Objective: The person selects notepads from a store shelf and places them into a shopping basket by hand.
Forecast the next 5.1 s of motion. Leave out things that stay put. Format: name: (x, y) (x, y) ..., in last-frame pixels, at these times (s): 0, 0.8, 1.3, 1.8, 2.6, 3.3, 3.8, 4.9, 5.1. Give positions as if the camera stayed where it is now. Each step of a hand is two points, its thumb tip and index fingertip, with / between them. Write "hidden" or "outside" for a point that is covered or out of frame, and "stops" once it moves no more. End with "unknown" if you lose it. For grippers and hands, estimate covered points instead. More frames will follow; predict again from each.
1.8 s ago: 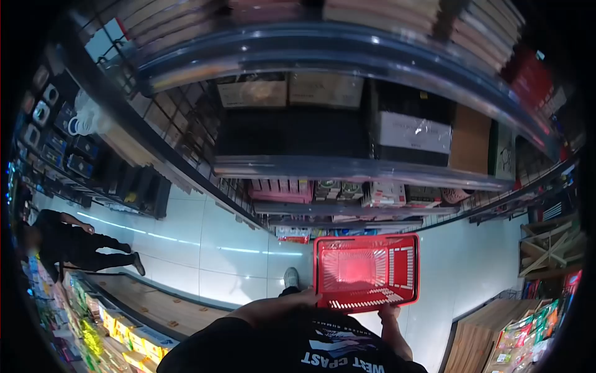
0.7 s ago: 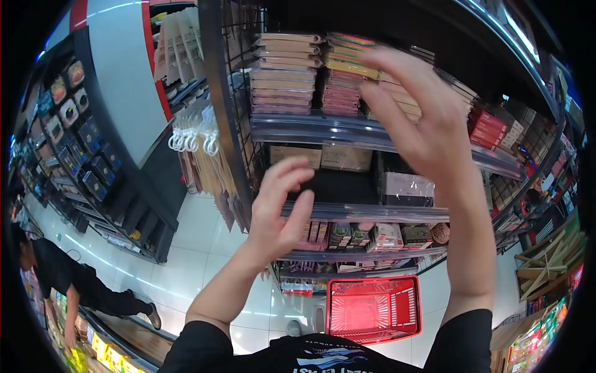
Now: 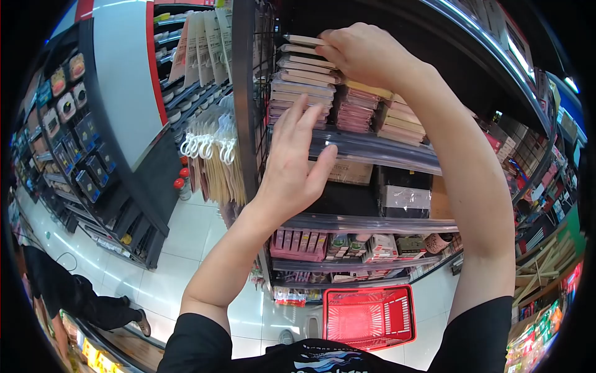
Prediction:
bunch of pink and blue spiral notepads: (307, 50) (305, 49) (303, 55) (306, 49) (297, 47) (297, 48) (302, 32) (332, 225) (334, 277)
left hand: (328, 151)/(319, 107) (325, 138)/(316, 94) (315, 144)/(317, 106) (317, 153)/(319, 113) (318, 156)/(321, 115) (316, 147)/(309, 104) (320, 139)/(313, 94) (328, 238)/(351, 221) (322, 287)/(340, 275)
right hand: (323, 53)/(333, 51) (270, 65)/(294, 42) (279, 62)/(283, 41) (279, 68)/(292, 48) (292, 65)/(288, 37) (305, 61)/(294, 37) (315, 46)/(310, 26) (335, 285)/(351, 245) (341, 315)/(369, 281)

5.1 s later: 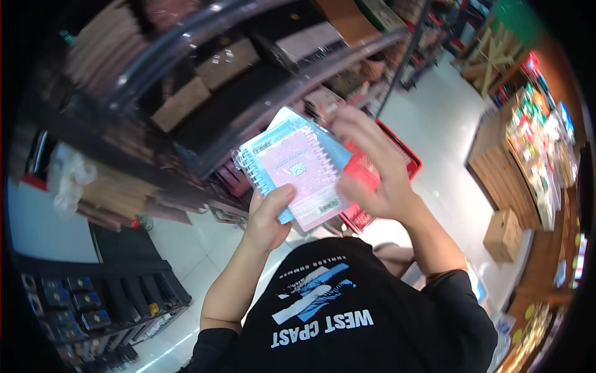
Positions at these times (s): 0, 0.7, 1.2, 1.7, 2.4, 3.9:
bunch of pink and blue spiral notepads: (294, 170) (336, 218) (360, 193) (382, 175) (376, 178) (378, 180)
left hand: (290, 191)/(299, 162) (331, 211)/(331, 206) (342, 196)/(328, 199) (343, 207)/(337, 208) (340, 213)/(334, 214) (342, 211)/(336, 213)
right hand: (336, 204)/(332, 144) (338, 224)/(355, 202) (366, 193)/(368, 186) (381, 172)/(387, 170) (381, 180)/(383, 175) (381, 181)/(378, 182)

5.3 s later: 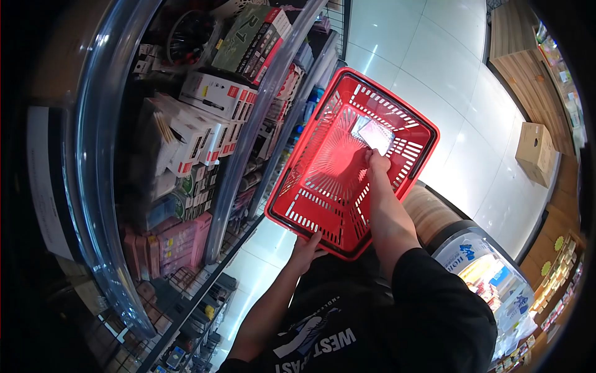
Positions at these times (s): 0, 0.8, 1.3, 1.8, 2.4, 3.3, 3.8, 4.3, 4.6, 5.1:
pink spiral notepad: hidden hidden hidden hidden hidden hidden hidden outside (253, 347) (315, 277)
left hand: (319, 233)/(316, 226) (319, 233)/(316, 226) (319, 233)/(318, 226) (309, 233)/(296, 227) (230, 323)/(212, 306) (227, 350)/(214, 336) outside outside (246, 356)/(213, 323) (318, 287)/(292, 246)
right hand: (373, 149)/(372, 151) (366, 144)/(365, 145) (362, 137)/(359, 126) (343, 164)/(341, 155) unknown

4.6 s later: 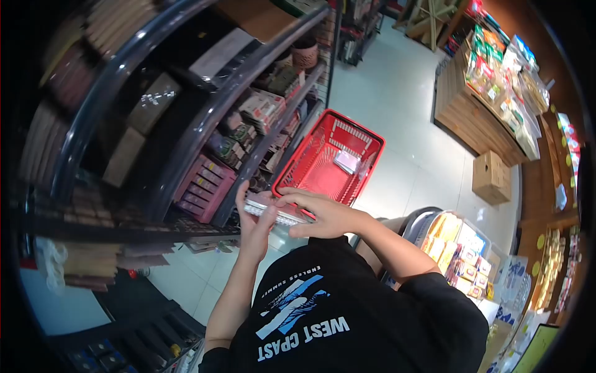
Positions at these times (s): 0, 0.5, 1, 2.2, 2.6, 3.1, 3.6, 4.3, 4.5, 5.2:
pink spiral notepad: (277, 209) (317, 194) (342, 157) (347, 159) stops
bunch of light blue cartoon notebooks: (37, 143) (37, 143) (37, 143) (37, 143) (37, 143) (37, 143) (37, 143) (35, 151) (32, 153) (28, 164)
left hand: (272, 207)/(248, 185) (320, 194)/(300, 177) (319, 207)/(308, 190) (315, 217)/(310, 205) (315, 210)/(309, 198) (285, 215)/(278, 202) (262, 240)/(252, 226) (254, 245)/(246, 230) (235, 239)/(227, 222) (53, 234)/(68, 174)
right hand: (293, 235)/(282, 200) (323, 202)/(310, 182) (344, 166)/(344, 147) (343, 183)/(343, 179) (322, 172)/(322, 174) (260, 107)/(254, 107) unknown

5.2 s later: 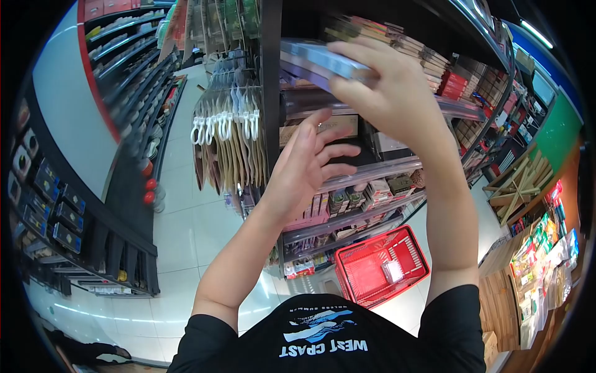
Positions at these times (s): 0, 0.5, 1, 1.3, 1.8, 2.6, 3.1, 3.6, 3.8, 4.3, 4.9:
bunch of light blue cartoon notebooks: (324, 65) (387, 193) (373, 256) (381, 260) (393, 262) stops
left hand: (301, 122)/(334, 115) (395, 214)/(387, 186) (376, 269)/(374, 260) (385, 269)/(380, 265) (384, 274)/(376, 267) (354, 292)/(357, 283) (351, 292)/(357, 282) (360, 280)/(361, 270) (352, 279)/(353, 267) (327, 280)/(327, 268) (323, 279)/(324, 268)
right hand: (346, 83)/(344, 49) (401, 273)/(414, 212) (368, 280)/(390, 251) (378, 282)/(392, 255) (391, 276)/(402, 255) (386, 272)/(390, 269) (385, 276)/(385, 279) (392, 238)/(388, 237) (414, 181)/(407, 177) (310, 78)/(318, 62) (282, 70)/(310, 70)

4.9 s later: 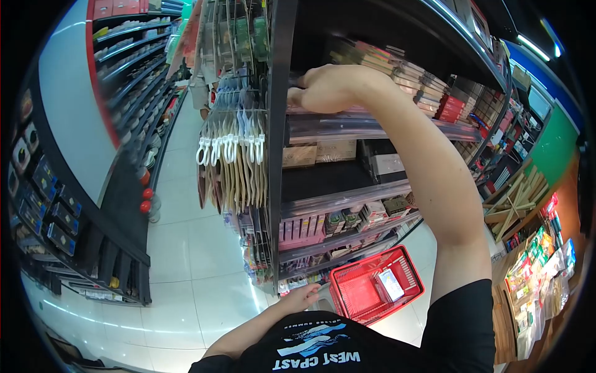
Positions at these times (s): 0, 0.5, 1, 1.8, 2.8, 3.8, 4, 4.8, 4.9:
bunch of purple cartoon notebooks: (303, 99) (306, 99) (301, 94) (368, 156) (386, 284) (395, 282) stops
left hand: (318, 298)/(319, 287) (318, 298)/(319, 287) (316, 298)/(317, 287) (339, 161)/(369, 146) (369, 297)/(362, 289) (354, 302)/(349, 298) (352, 302)/(347, 297) (347, 308)/(347, 297) (350, 306)/(353, 296)
right hand: (288, 95)/(314, 95) (281, 94)/(303, 85) (278, 107)/(308, 91) (408, 211)/(412, 164) (376, 307)/(386, 286) (376, 295)/(377, 293) (381, 289)/(381, 288) (369, 299)/(367, 296) (369, 297)/(367, 294)

